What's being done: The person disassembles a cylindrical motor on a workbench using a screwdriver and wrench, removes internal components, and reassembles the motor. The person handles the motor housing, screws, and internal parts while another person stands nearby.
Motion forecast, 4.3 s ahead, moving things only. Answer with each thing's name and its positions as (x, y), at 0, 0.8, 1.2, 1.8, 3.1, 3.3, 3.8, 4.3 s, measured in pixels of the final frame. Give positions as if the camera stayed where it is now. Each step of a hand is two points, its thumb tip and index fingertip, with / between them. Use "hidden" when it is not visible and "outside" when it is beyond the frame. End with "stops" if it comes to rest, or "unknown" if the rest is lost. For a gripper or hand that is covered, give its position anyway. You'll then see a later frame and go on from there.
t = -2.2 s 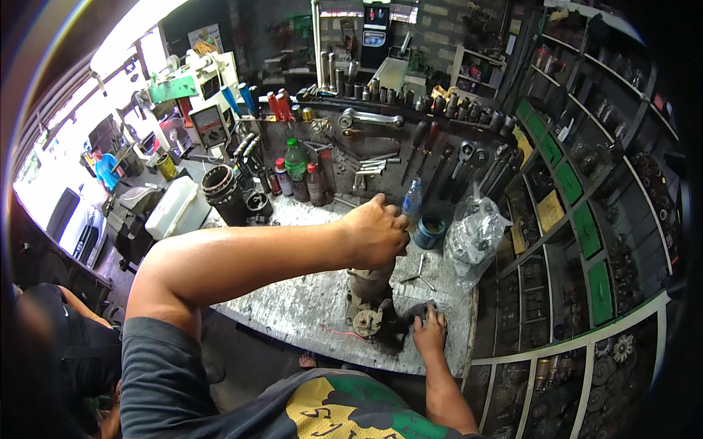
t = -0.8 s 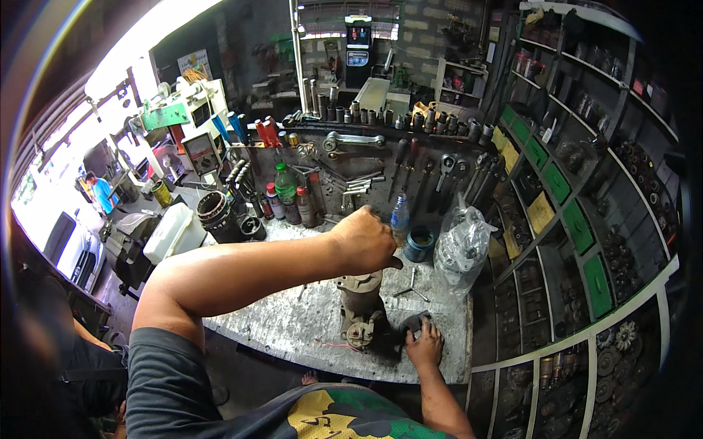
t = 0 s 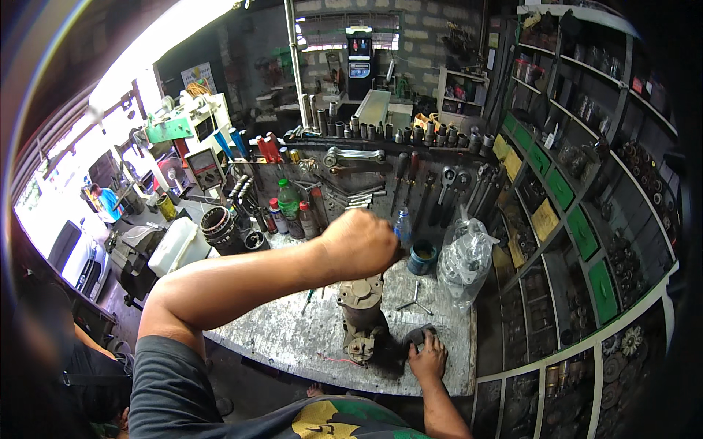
round metal end cap: (360, 291) (360, 291) (360, 291) (365, 290) (306, 306) (320, 314) (350, 287) (342, 284)
claw hammer with blue handle: hidden (431, 354) (426, 350) (408, 318) (429, 358) (443, 368) hidden hidden
left hand: (383, 253)/(368, 249) (332, 282)/(325, 290) (355, 306)/(347, 268) (376, 308)/(359, 266) (295, 300)/(314, 305) (330, 321)/(322, 308) (357, 302)/(346, 275) (351, 351)/(353, 332)
right hand: (413, 346)/(427, 331) (439, 354)/(450, 347) (428, 319)/(416, 330) (411, 297)/(399, 318) (419, 369)/(437, 351) (423, 387)/(435, 366) (419, 398)/(428, 391) (414, 362)/(425, 355)

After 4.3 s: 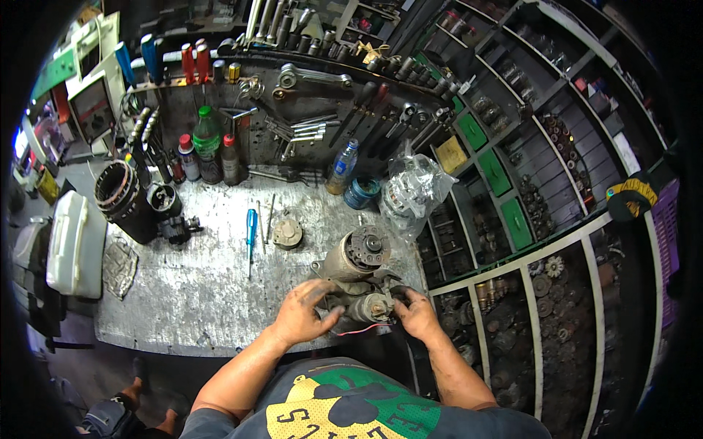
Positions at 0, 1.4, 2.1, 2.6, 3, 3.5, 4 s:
three-way socket wrench: hidden hidden hidden hidden hidden (327, 147) (450, 254)
left hand: (340, 311)/(334, 289) (260, 306)/(235, 285) (247, 346)/(209, 336) (241, 357)/(227, 349) (236, 328)/(228, 322) (257, 330)/(251, 323) (355, 329)/(344, 294)
right hand: (391, 302)/(395, 291) (472, 203)/(443, 175) (243, 218)/(187, 143) (349, 107)/(349, 96) (338, 166)/(335, 173) (329, 134)/(323, 150) (427, 276)/(424, 213)

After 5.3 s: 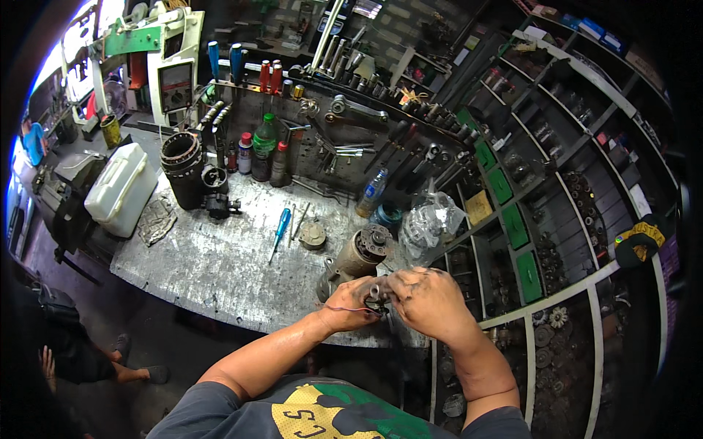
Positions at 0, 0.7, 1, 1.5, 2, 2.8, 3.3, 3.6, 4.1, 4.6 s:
starter motor body with solenoid and red wire: (351, 288) (351, 295) (349, 297) (354, 302) (357, 299) (359, 295) (359, 291) (361, 290) (357, 291) (365, 280)
three-way socket wrench: (384, 290) (436, 239) (378, 262) (327, 164) hidden hidden hidden hidden hidden hidden
three-way socket wrench: hidden hidden hidden hidden (335, 172) (405, 288) (386, 277) (391, 290) (389, 290) (397, 284)
left hand: (379, 313)/(384, 279) (370, 314)/(369, 292) (367, 314)/(365, 293) (368, 315)/(371, 293) (373, 316)/(375, 292) (373, 314)/(378, 283) (374, 313)/(377, 282) (377, 311)/(384, 276) (385, 313)/(383, 281) (379, 296)/(387, 281)
right hand: (394, 296)/(393, 281) (428, 257)/(423, 247) (378, 270)/(373, 263) (324, 176)/(327, 170) (335, 180)/(329, 180) (409, 290)/(411, 281) (386, 290)/(395, 269) (383, 290)/(387, 276) (394, 289)/(392, 277) (376, 287)/(386, 271)

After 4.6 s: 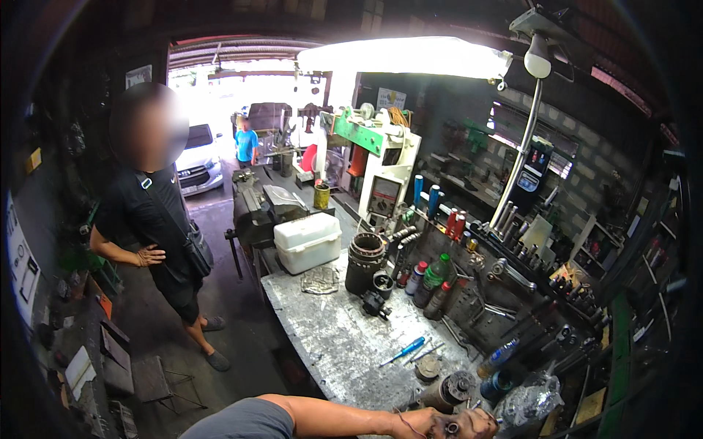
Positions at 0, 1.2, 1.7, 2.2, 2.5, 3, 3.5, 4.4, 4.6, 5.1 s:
cylindrical motor housing with brush plate: (450, 392) (463, 389) (464, 389) (459, 392) (463, 396) (461, 388) (454, 388) (463, 388) stops
three-way socket wrench: (455, 428) (471, 428) (466, 422) (452, 431) (458, 417) (451, 432) (464, 436) (462, 424) (467, 430) (463, 419)
right hand: (438, 420)/(455, 413) (489, 418)/(481, 410) (482, 397)/(470, 409) (458, 426)/(469, 413) (458, 432)/(471, 401) (436, 430)/(453, 421) (469, 428)/(464, 424) (479, 430)/(465, 422) (466, 433)/(470, 417) (458, 418)/(465, 406)

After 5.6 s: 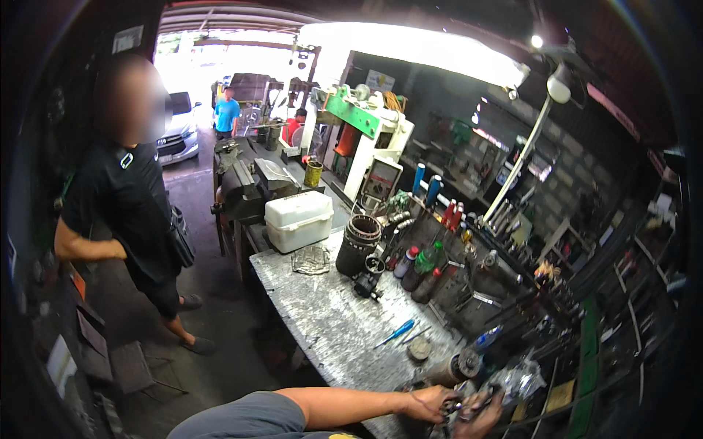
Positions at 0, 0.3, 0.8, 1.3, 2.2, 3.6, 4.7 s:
three-way socket wrench: (470, 406) (463, 399) (464, 403) (465, 409) (457, 404) (466, 411) (458, 414)
left hand: (438, 420)/(464, 400) (440, 420)/(466, 399) (433, 421)/(452, 405) (431, 422)/(451, 399) (420, 407)/(432, 394) (447, 413)/(456, 399) (422, 406)/(421, 395)
right hand: (492, 393)/(484, 386) (466, 403)/(472, 394) (483, 387)/(473, 380) (471, 405)/(478, 390) (488, 387)/(478, 384) (474, 403)/(473, 397) (440, 414)/(450, 394)

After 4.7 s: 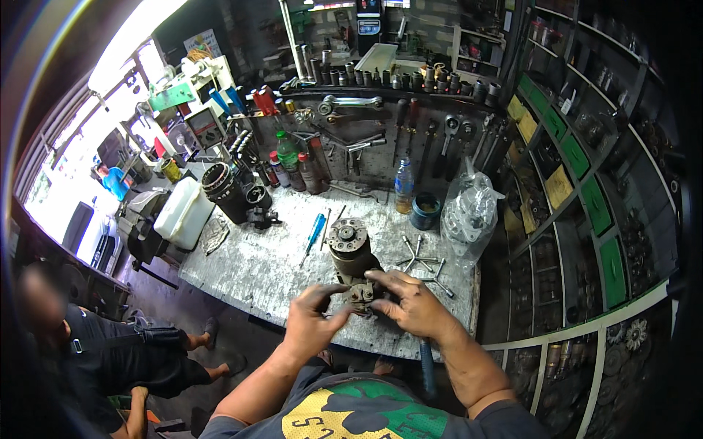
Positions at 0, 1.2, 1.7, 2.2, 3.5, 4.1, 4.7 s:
cylindrical motor housing with brush plate: (349, 246) (349, 246) (349, 246) (349, 244) (231, 272) (226, 292) (216, 293)
left hand: (347, 307)/(340, 295) (302, 263)/(306, 266) (332, 232)/(330, 219) (373, 276)/(361, 226) (250, 267)/(259, 261) (257, 297)/(244, 279) (245, 296)/(234, 280)
right hand: (376, 305)/(371, 277) (398, 282)/(393, 274) (390, 273)/(399, 258) (365, 235)/(369, 228) (434, 276)/(454, 262) (430, 286)/(441, 262) (429, 278)/(441, 251)

